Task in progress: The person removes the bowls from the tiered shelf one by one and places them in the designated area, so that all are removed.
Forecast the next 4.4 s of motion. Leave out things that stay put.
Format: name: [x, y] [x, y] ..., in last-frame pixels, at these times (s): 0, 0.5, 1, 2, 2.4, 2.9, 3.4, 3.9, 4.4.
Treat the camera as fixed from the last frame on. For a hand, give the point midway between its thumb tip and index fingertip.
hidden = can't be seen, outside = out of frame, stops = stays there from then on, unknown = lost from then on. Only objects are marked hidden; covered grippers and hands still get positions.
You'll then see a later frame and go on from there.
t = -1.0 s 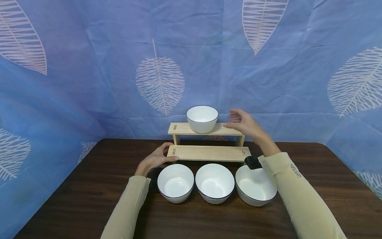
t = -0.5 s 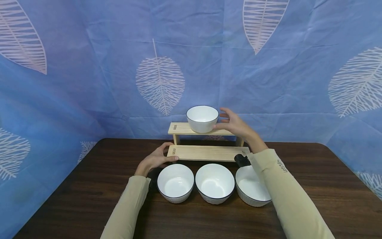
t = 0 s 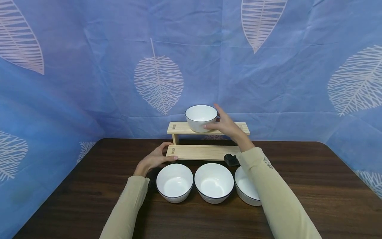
white bowl with dark rim: [201, 118] [200, 118] [201, 118] [225, 114] [230, 114] [235, 119] [245, 124] [254, 129] [264, 136]
right hand: [214, 114] [209, 112] [210, 114] [235, 110] [240, 110] [246, 115] [255, 120] [265, 126] [275, 133]

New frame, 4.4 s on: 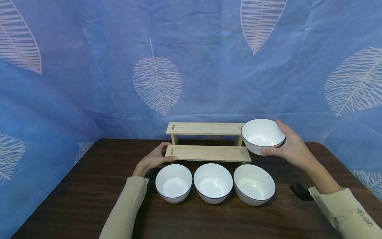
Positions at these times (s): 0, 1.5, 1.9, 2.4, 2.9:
white bowl with dark rim: [263, 137] [283, 156] [286, 163] [290, 170] [294, 179]
right hand: [273, 133] [294, 152] [297, 159] [303, 165] [306, 171]

